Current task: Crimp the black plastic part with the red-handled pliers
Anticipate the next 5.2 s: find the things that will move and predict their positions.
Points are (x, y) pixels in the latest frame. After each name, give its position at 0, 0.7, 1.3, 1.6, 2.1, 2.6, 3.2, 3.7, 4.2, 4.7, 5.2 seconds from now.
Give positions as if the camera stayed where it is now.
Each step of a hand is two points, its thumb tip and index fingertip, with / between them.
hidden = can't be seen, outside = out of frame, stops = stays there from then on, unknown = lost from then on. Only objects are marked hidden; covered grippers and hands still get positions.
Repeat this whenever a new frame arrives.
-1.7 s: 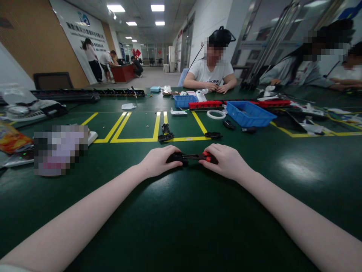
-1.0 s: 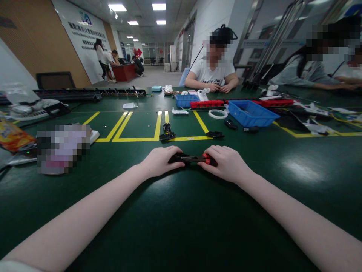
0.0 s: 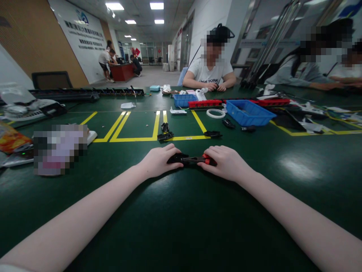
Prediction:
red-handled pliers: (204, 159) (203, 160) (204, 161) (207, 158) (210, 155) (210, 152) (216, 155) stops
black plastic part: (178, 159) (179, 160) (180, 162) (181, 162) (178, 160) (177, 163) (173, 146) (175, 156) (181, 165) (183, 169) (183, 169)
left hand: (181, 165)/(181, 155) (182, 166)/(182, 153) (182, 166)/(188, 154) (181, 165)/(187, 152) (182, 164)/(182, 155) (188, 158)/(173, 169) (175, 140)/(173, 150) (181, 162)/(184, 150) (188, 174)/(193, 154) (191, 181)/(194, 162) (191, 182)/(193, 163)
right hand: (199, 163)/(206, 160) (199, 164)/(205, 160) (200, 165)/(206, 160) (202, 163)/(208, 158) (208, 158)/(212, 152) (207, 157)/(211, 149) (185, 167)/(183, 167) (195, 159)/(192, 160) (197, 166)/(189, 163) (202, 171)/(190, 173) (200, 172)/(192, 175)

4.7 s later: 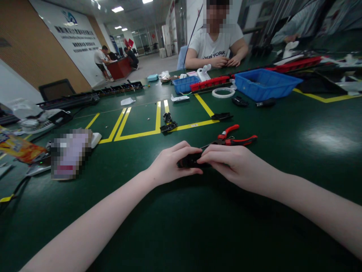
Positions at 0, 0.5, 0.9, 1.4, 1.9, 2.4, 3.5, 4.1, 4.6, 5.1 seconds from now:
red-handled pliers: (228, 140) (228, 140) (228, 140) (228, 140) (228, 140) (225, 141) (219, 148) stops
black plastic part: (190, 161) (190, 161) (191, 163) (190, 162) (189, 159) (191, 157) (186, 153) stops
left hand: (201, 173)/(201, 151) (201, 174)/(200, 153) (201, 173)/(201, 156) (199, 170)/(199, 155) (195, 166)/(196, 151) (195, 163)/(195, 150) (190, 156)/(188, 153) (189, 157)/(187, 155) stops
right hand: (211, 161)/(198, 165) (209, 163)/(201, 166) (207, 167)/(200, 171) (201, 164)/(197, 168) (200, 161)/(194, 162) (220, 151)/(211, 134) (218, 155)/(219, 143) stops

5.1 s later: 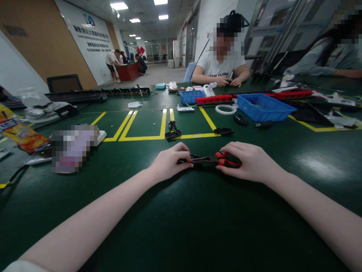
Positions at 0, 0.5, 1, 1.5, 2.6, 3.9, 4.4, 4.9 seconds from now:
red-handled pliers: (219, 160) (219, 160) (218, 160) (218, 159) (223, 152) (216, 157) (215, 158) (212, 160)
left hand: (191, 166)/(188, 164) (191, 165)/(188, 163) (190, 164)/(188, 162) (191, 164)/(192, 152) (192, 165)/(193, 152) (197, 169)/(187, 162) (198, 169)/(184, 162) (197, 169)/(184, 163)
right hand: (219, 166)/(220, 155) (219, 166)/(220, 154) (216, 168)/(219, 157) (215, 167)/(217, 158) (225, 160)/(223, 149) (221, 159)/(215, 151) (219, 161)/(214, 154) (216, 162)/(211, 156)

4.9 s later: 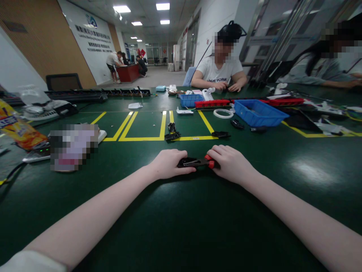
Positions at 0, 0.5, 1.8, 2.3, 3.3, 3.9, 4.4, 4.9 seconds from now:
left hand: (196, 169)/(183, 164) (195, 169)/(185, 163) (195, 169)/(194, 152) (194, 158)/(196, 160) (194, 171)/(192, 157) stops

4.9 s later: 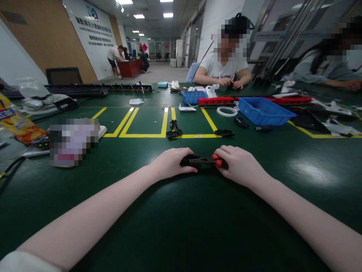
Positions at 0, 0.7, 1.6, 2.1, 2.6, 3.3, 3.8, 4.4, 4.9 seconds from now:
left hand: (196, 172)/(194, 158) (193, 169)/(193, 157) (197, 172)/(190, 161) stops

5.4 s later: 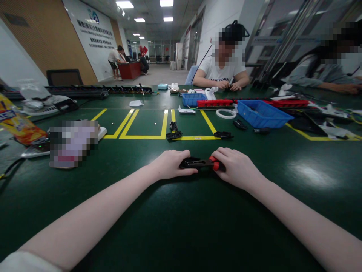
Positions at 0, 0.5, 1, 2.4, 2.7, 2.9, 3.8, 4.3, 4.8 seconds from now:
red-handled pliers: (214, 164) (216, 163) (216, 164) (213, 164) (213, 165) (212, 164) (218, 159) (222, 158) (223, 160)
right hand: (217, 167)/(213, 160) (221, 167)/(216, 162) (221, 167)/(216, 162) (217, 167)/(212, 163) (217, 168)/(212, 164) (216, 168)/(212, 161) (210, 166)/(217, 156) (214, 163)/(220, 155) (216, 164)/(220, 155)

